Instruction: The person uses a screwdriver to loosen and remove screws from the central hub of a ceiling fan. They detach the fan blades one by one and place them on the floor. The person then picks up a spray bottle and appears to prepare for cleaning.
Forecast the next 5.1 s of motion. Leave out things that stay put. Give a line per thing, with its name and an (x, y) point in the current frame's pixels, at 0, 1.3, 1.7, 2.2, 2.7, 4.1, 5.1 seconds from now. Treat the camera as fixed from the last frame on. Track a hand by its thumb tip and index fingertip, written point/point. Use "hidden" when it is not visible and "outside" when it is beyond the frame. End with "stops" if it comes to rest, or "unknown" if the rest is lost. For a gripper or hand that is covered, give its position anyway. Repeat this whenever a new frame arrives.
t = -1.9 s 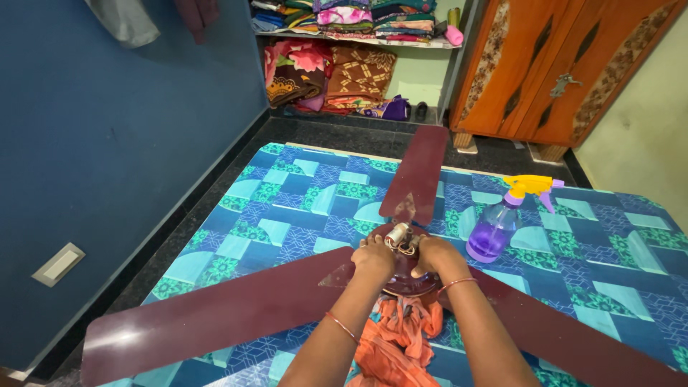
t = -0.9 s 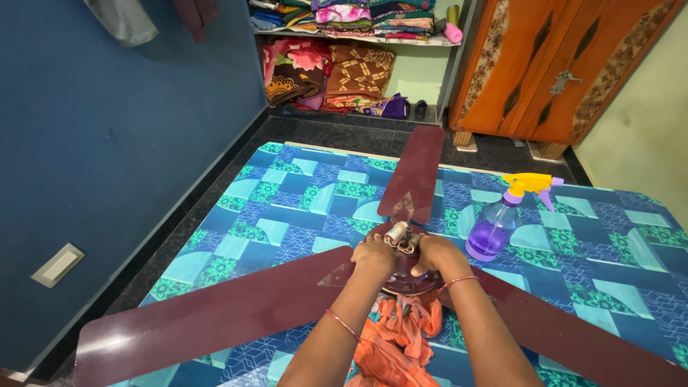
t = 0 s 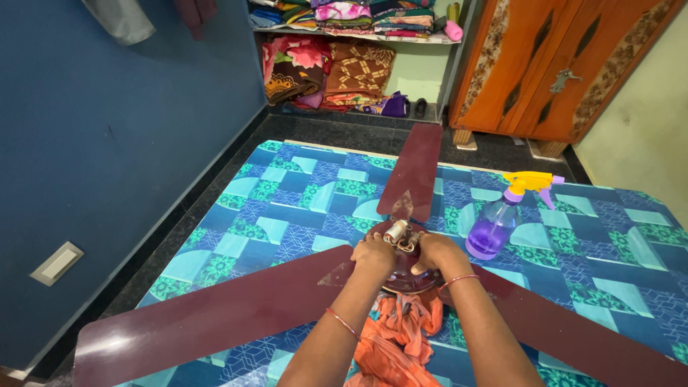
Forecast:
purple spray bottle with yellow trigger: (496, 223) (496, 223) (494, 219) (500, 222) (531, 226) (537, 228) (537, 228)
dark green-handled screwdriver: hidden hidden (494, 348) (494, 348) (494, 348) hidden (454, 294)
left hand: (388, 278)/(383, 242) (403, 282)/(397, 273) (453, 297)/(458, 262) (446, 304)/(453, 271) (452, 309)/(457, 271) (446, 333)/(448, 326) (429, 292)/(434, 290)
right hand: (419, 273)/(423, 244) (425, 274)/(429, 243) (485, 232)/(514, 226) (481, 223)/(522, 204) (512, 230)/(556, 211) (478, 326)/(478, 331) (457, 297)/(456, 290)

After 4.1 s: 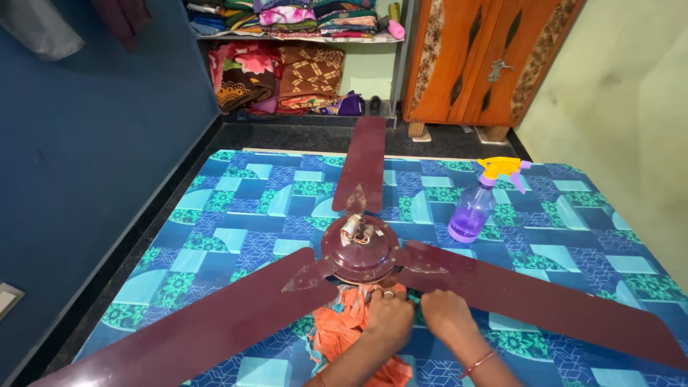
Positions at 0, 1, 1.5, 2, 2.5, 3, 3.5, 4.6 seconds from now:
dark green-handled screwdriver: hidden (402, 278) (407, 233) (408, 231) (402, 230) (399, 229) stops
left hand: (404, 317)/(405, 310) (382, 280)/(386, 277) (384, 252)/(385, 255) (382, 279)/(383, 249) (382, 279)/(382, 249) (378, 284)/(384, 250) (377, 284)/(385, 254) (378, 284)/(386, 259)
right hand: (432, 306)/(432, 310) (406, 280)/(405, 274) (414, 230)/(413, 217) (406, 229)/(411, 214) (402, 229)/(406, 211) (401, 228)/(398, 207) (394, 227)/(387, 208) (391, 223)/(394, 212)

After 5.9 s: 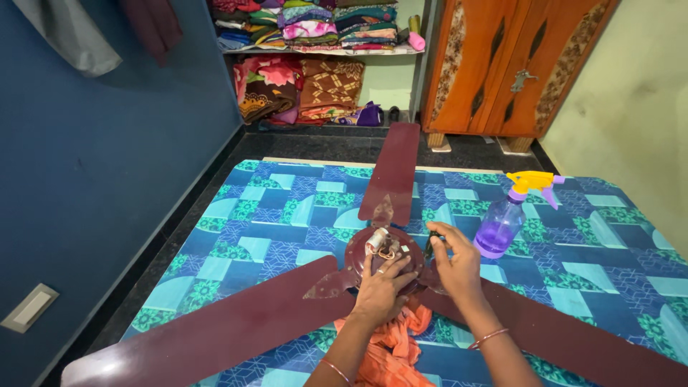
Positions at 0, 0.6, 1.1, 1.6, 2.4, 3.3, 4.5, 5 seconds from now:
dark green-handled screwdriver: (430, 246) (431, 246) (433, 248) (431, 248) (459, 365) (490, 349) (453, 281) (454, 257)
right hand: (432, 239)/(430, 225) (428, 239)/(430, 225) (429, 240)/(435, 230) (429, 241)/(432, 228) (423, 284)/(416, 274) (487, 373)/(487, 364) (451, 288)/(448, 259) (456, 262)/(450, 252)

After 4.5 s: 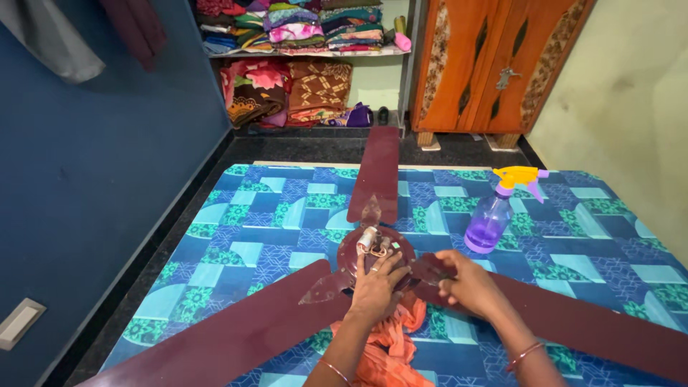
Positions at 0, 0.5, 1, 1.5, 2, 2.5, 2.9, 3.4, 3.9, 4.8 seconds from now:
dark green-handled screwdriver: (443, 276) (443, 252) (432, 241) (427, 241) (427, 239) (426, 238) (426, 238) (425, 238) (425, 240) (417, 245)
right hand: (442, 283)/(438, 255) (446, 258)/(440, 248) (435, 242)/(433, 232) (420, 242)/(429, 237) (418, 240)/(428, 234) (417, 239)/(428, 235) (418, 240)/(429, 234) (423, 238)/(427, 217) (429, 232)/(427, 217) (414, 234)/(413, 225)

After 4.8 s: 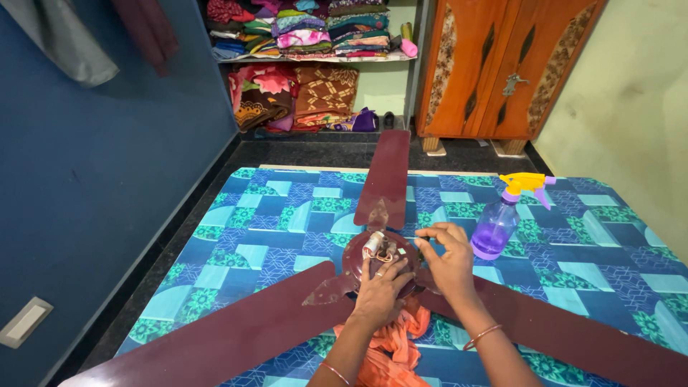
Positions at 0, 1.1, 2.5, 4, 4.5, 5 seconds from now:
dark green-handled screwdriver: (425, 252) (422, 248) (443, 243) (488, 316) stops
left hand: (403, 306)/(412, 274) (402, 306)/(412, 275) (411, 285)/(419, 271) (409, 297)/(408, 274) stops
right hand: (421, 241)/(420, 231) (423, 237)/(419, 225) (448, 237)/(449, 221) (418, 280)/(419, 275) stops

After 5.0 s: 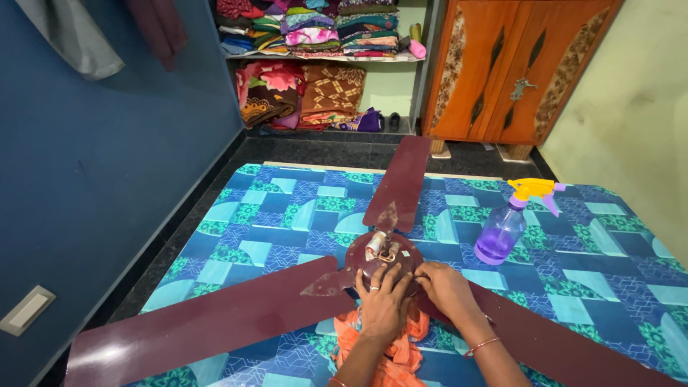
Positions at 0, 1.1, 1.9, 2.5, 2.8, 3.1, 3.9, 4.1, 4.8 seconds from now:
dark green-handled screwdriver: (488, 318) (429, 276) (424, 278) (421, 280) (422, 281) (424, 279) (420, 280) (421, 280) hidden
right hand: (419, 279)/(420, 274) (420, 278)/(422, 272) (421, 281)/(424, 279) (411, 285)/(407, 285) (412, 288)/(408, 283) (412, 287)/(411, 281) (411, 288)/(408, 282) (410, 289)/(409, 282) (455, 276)/(454, 270)

